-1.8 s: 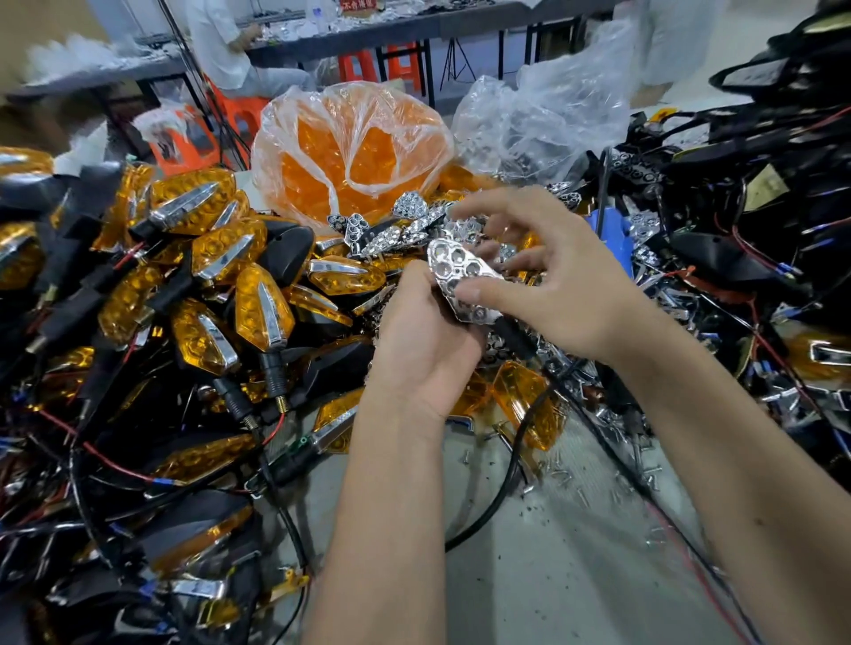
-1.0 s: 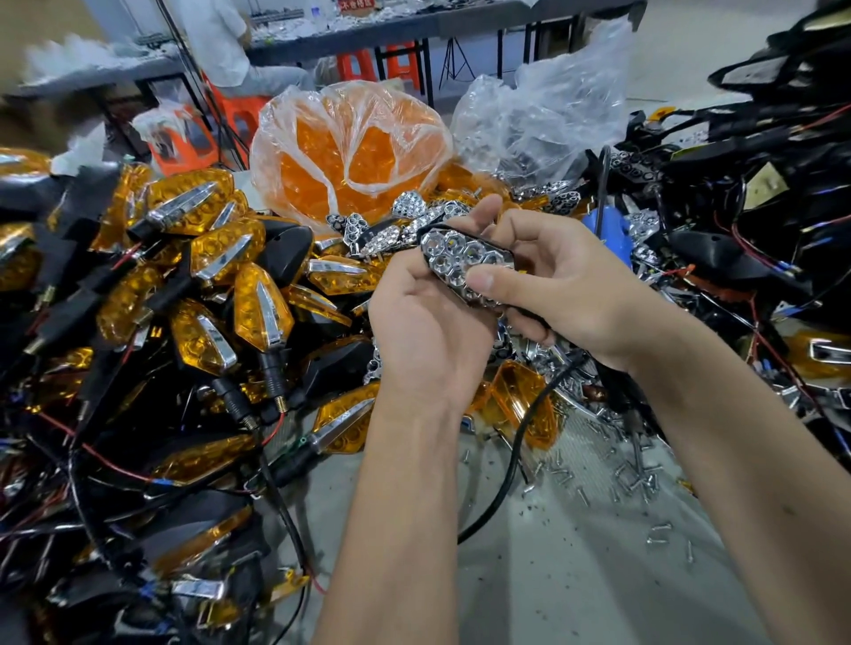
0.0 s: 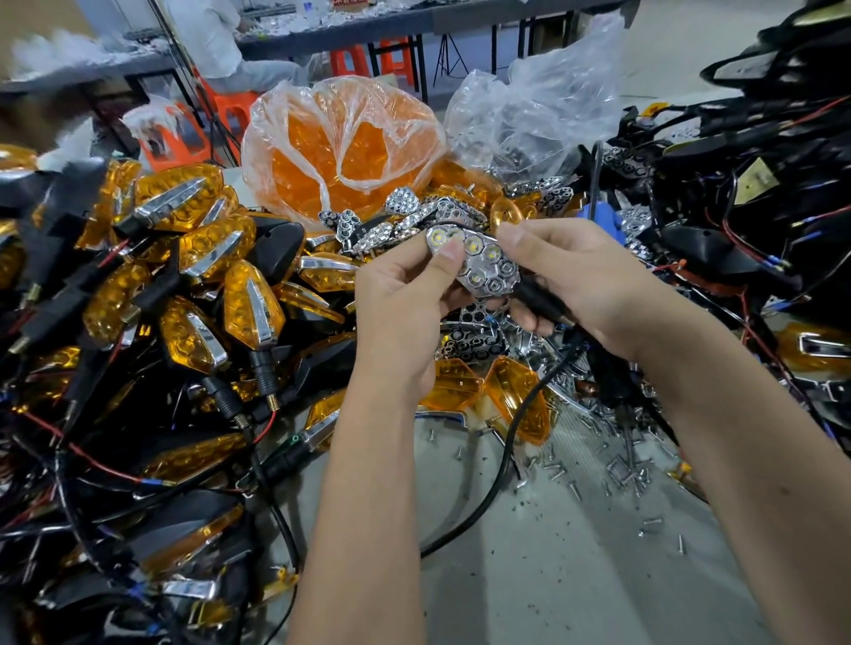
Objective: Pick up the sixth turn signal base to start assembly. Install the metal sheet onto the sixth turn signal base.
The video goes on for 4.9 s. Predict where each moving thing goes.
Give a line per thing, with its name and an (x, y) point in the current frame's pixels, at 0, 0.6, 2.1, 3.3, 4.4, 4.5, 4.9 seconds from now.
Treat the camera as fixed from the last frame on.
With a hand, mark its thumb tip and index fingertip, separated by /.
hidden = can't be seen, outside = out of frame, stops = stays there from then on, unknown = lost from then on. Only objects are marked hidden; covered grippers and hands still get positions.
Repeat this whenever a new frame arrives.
black turn signal base with cable: (487, 267) (486, 273) (460, 258) (418, 301) (427, 308) (429, 310) (423, 318)
chrome LED reflector plate: (476, 261) (474, 264) (448, 242) (415, 287) (422, 295) (423, 295) (408, 305)
orange lens with chrome strip: hidden hidden hidden hidden (489, 234) (458, 265) (429, 296)
left hand: (454, 248)/(478, 260) (465, 267)/(483, 253) (430, 218)/(463, 225) (404, 263)/(424, 260) (417, 271)/(430, 271) (410, 264)/(435, 263) (410, 268)/(437, 271)
right hand: (499, 228)/(494, 274) (493, 258)/(502, 266) (452, 262)/(471, 269) (463, 314)/(495, 328) (506, 227)/(515, 224) (461, 263)/(475, 251) (431, 321)/(421, 257)

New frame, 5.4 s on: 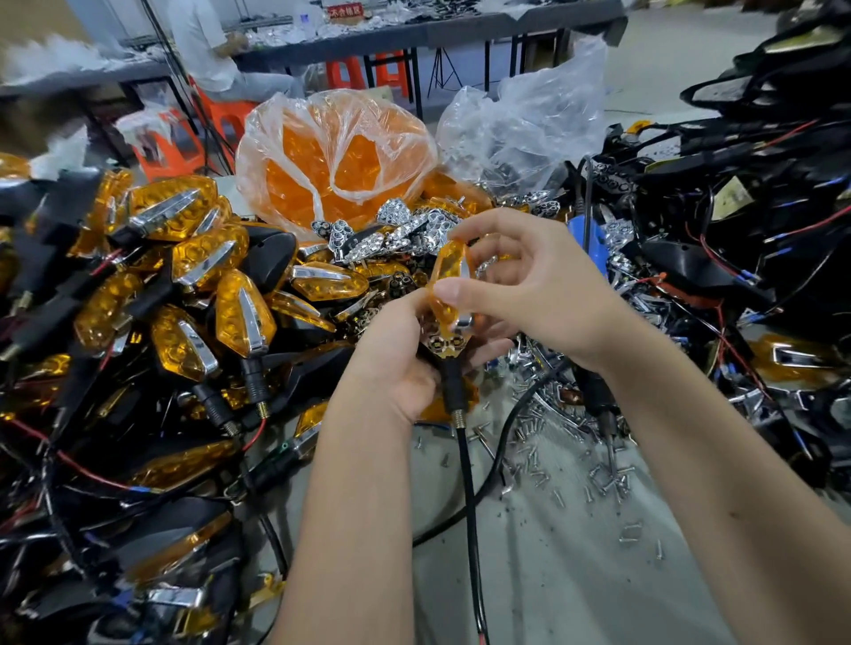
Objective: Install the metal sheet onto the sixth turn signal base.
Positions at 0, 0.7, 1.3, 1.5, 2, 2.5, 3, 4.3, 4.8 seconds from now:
black turn signal base with cable: (447, 343) (441, 343) (449, 336) (448, 336) (445, 334) (453, 306) (443, 297) (464, 250) (471, 238)
chrome LED reflector plate: (445, 338) (444, 327) (442, 318) hidden hidden hidden hidden hidden hidden
orange lens with chrome strip: (451, 290) (442, 308) (459, 294) (457, 295) (448, 293) (449, 280) (445, 275) (458, 263) (465, 254)
left hand: (445, 294)/(488, 300) (446, 312)/(465, 308) (436, 289)/(461, 287) (432, 287)/(461, 286) (434, 271)/(458, 272) (431, 246)/(472, 243) (424, 240)/(463, 234) (441, 242)/(450, 220) (430, 231)/(455, 219)
right hand: (442, 286)/(452, 239) (433, 330)/(424, 256) (460, 299)/(445, 242) (455, 307)/(441, 241) (440, 316)/(428, 240) (443, 302)/(421, 225) (435, 291)/(398, 228) (464, 255)/(466, 257) (466, 270)/(482, 241)

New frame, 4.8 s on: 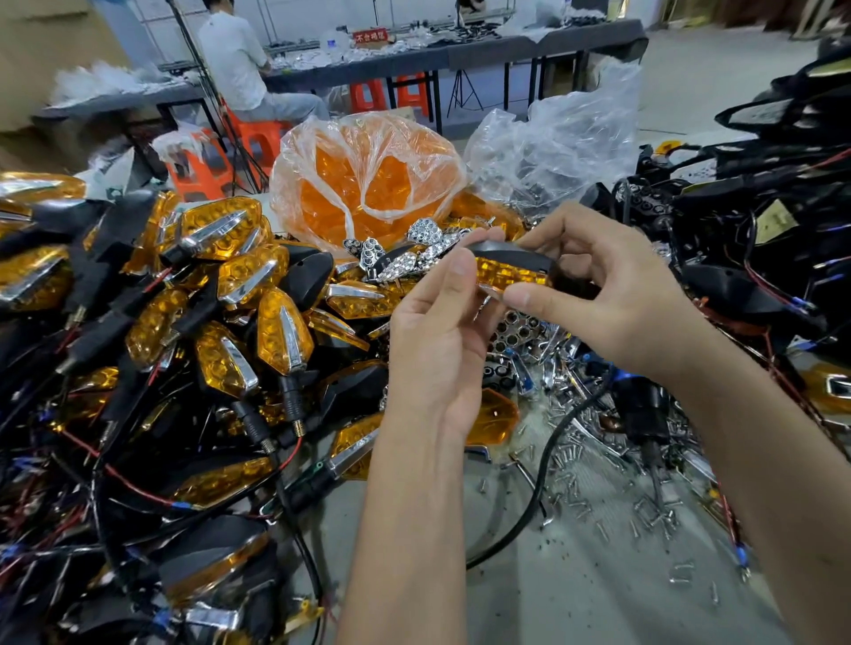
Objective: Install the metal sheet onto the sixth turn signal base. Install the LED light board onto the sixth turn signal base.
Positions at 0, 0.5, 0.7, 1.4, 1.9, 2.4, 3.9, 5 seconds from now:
black turn signal base with cable: (515, 262) (535, 271) (544, 309) (503, 332) (510, 321) (509, 275) (490, 281) (479, 287)
orange lens with chrome strip: (508, 278) (522, 287) (536, 300) (500, 318) (513, 300) hidden (488, 259) (465, 294)
left hand: (474, 255)/(499, 243) (493, 258)/(512, 261) (506, 252)/(496, 279) (418, 262)/(473, 302) (475, 290)/(475, 304) (483, 250)/(485, 256) (441, 261)/(460, 252) (425, 273)/(458, 253)
right hand: (510, 294)/(525, 264) (510, 271)/(540, 292) (525, 248)/(531, 329) (481, 353)/(474, 310) (495, 347)/(484, 301) (517, 274)/(507, 260) (477, 303)/(488, 271) (475, 308)/(482, 287)

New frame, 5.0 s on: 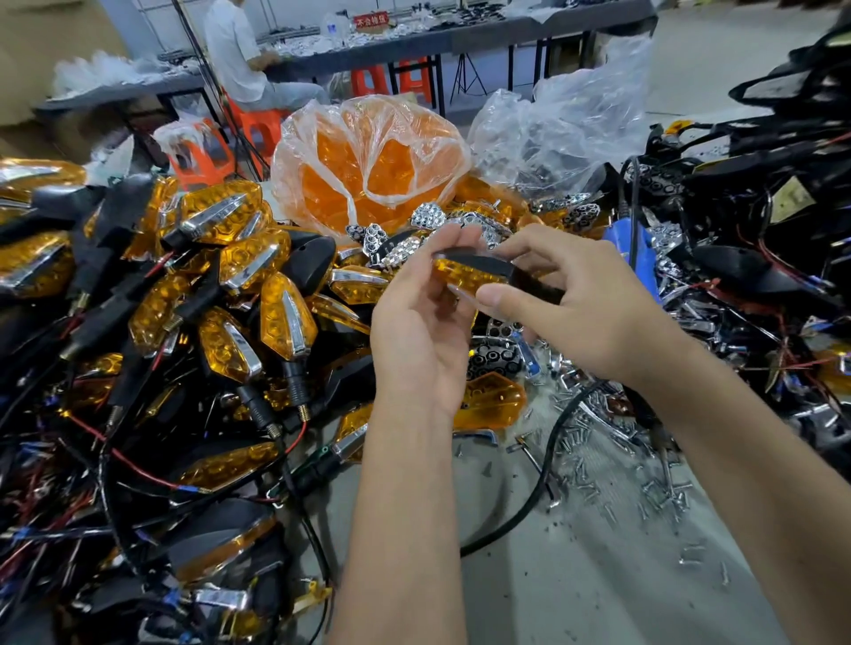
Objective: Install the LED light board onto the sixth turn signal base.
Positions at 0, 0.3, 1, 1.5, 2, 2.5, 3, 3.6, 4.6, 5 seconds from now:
black turn signal base with cable: (484, 269) (469, 284) (473, 293) (451, 327) (444, 331) (475, 337) (476, 339) (488, 339) (487, 344) (494, 346)
orange lens with chrome strip: (469, 277) (455, 302) hidden hidden hidden hidden hidden hidden hidden hidden
small silver screw: hidden hidden hidden hidden hidden (517, 297) (504, 280) (503, 299) (479, 305) (485, 308)
left hand: (429, 256)/(463, 235) (394, 250)/(451, 251) (428, 244)/(467, 253) (405, 254)/(441, 291) (419, 254)/(444, 291) (470, 260)/(488, 298) (462, 283)/(494, 305) (461, 271)/(503, 308) (449, 271)/(488, 294) (463, 269)/(501, 299)
right hand: (480, 289)/(487, 269) (476, 311)/(479, 279) (466, 325)/(470, 280) (531, 342)/(542, 353) (524, 418)/(535, 406) (527, 301)/(518, 302) (510, 285)/(515, 279) (511, 303)/(514, 304) (486, 310)/(495, 314) (490, 313)/(506, 316)

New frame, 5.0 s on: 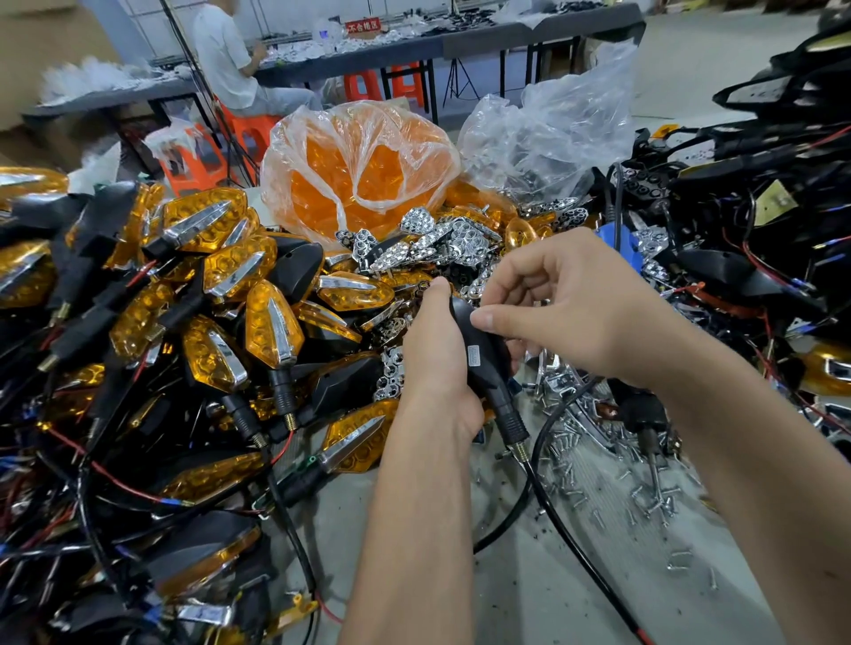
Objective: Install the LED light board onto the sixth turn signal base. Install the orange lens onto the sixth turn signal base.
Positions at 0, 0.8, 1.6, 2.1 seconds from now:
black turn signal base with cable: (481, 351) (491, 350) (494, 355) (505, 345)
left hand: (449, 275)/(488, 304) (456, 273)/(502, 309) (467, 280)/(515, 324) (478, 273)/(530, 323)
right hand: (477, 319)/(492, 322) (485, 305)/(496, 318) (482, 322)/(502, 331) (625, 234)/(632, 257)

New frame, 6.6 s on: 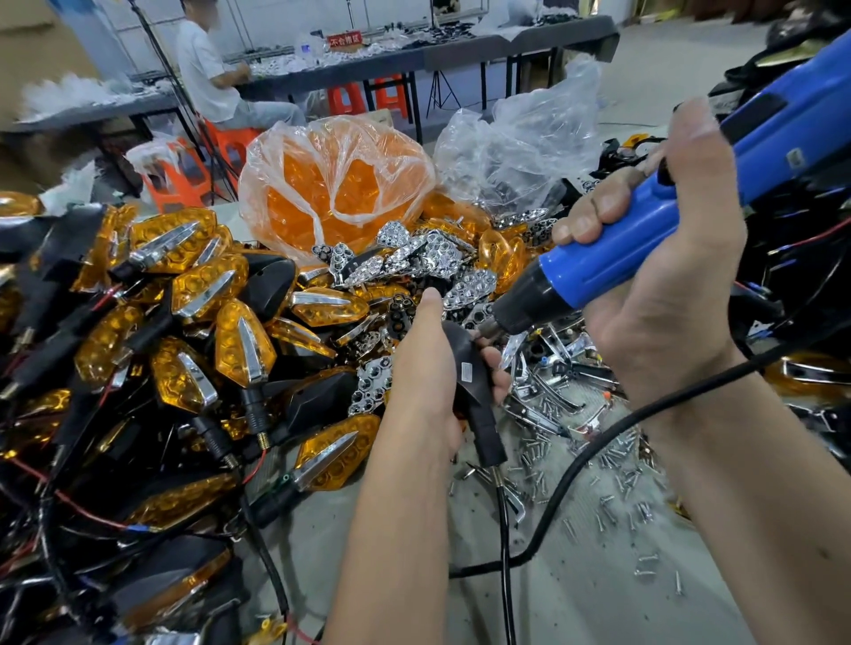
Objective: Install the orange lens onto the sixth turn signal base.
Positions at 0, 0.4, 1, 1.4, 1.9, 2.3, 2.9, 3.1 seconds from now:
black turn signal base with cable: (469, 370) (473, 360) (415, 364) (414, 364) (456, 361) (480, 341) (495, 270) (425, 293)
orange lens with chrome strip: hidden hidden hidden hidden (428, 361) (460, 332) (506, 257) (437, 279)
blue electric screwdriver: hidden (654, 224) (643, 234) (593, 261) (541, 294) stops
left hand: (444, 286)/(484, 342) (437, 284)/(478, 330) (425, 286)/(441, 325) (433, 280)/(448, 331) (411, 252)/(506, 317) (352, 250)/(451, 264) (423, 304)/(445, 339) (348, 314)/(345, 361)

